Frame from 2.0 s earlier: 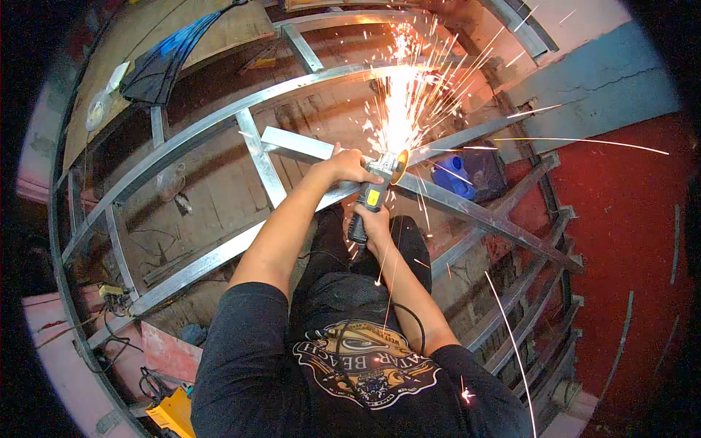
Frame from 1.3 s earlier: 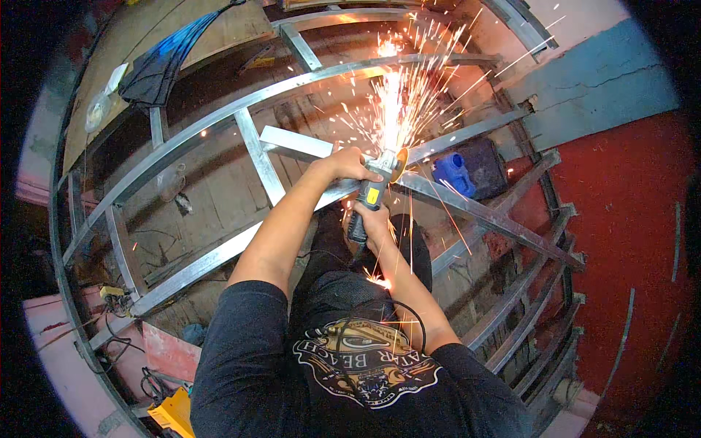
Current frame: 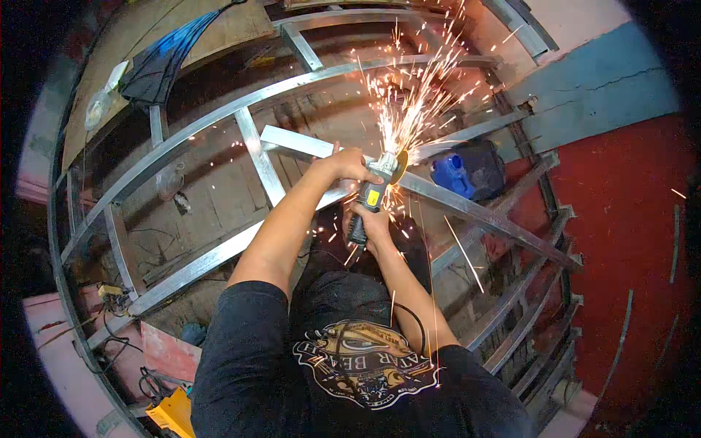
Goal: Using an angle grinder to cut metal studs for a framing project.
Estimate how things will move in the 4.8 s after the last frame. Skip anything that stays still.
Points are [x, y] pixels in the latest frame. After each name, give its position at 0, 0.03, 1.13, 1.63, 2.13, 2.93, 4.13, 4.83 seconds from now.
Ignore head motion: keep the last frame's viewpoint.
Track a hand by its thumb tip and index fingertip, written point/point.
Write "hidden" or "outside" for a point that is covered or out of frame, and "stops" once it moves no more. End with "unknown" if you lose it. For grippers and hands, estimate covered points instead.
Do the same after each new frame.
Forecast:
angle grinder: [375, 192] [375, 191] [441, 206] [432, 201] [428, 201] [371, 183] stops
long galvanized metal stud: [426, 192] [426, 191] [427, 188] [432, 192] [435, 198] [438, 202] [432, 200] [427, 196]
left hand: [381, 183]/[357, 177] [380, 184]/[356, 177] [317, 164]/[328, 147] [327, 163]/[327, 133] [350, 146]/[318, 149] [372, 172]/[357, 167] [373, 172]/[359, 163] [374, 179]/[359, 165]
right hand: [351, 204]/[355, 203] [351, 204]/[355, 203] [413, 216]/[417, 217] [402, 214]/[409, 213] [399, 212]/[407, 211] [349, 197]/[359, 190] [351, 199]/[359, 194] [349, 202]/[357, 198]

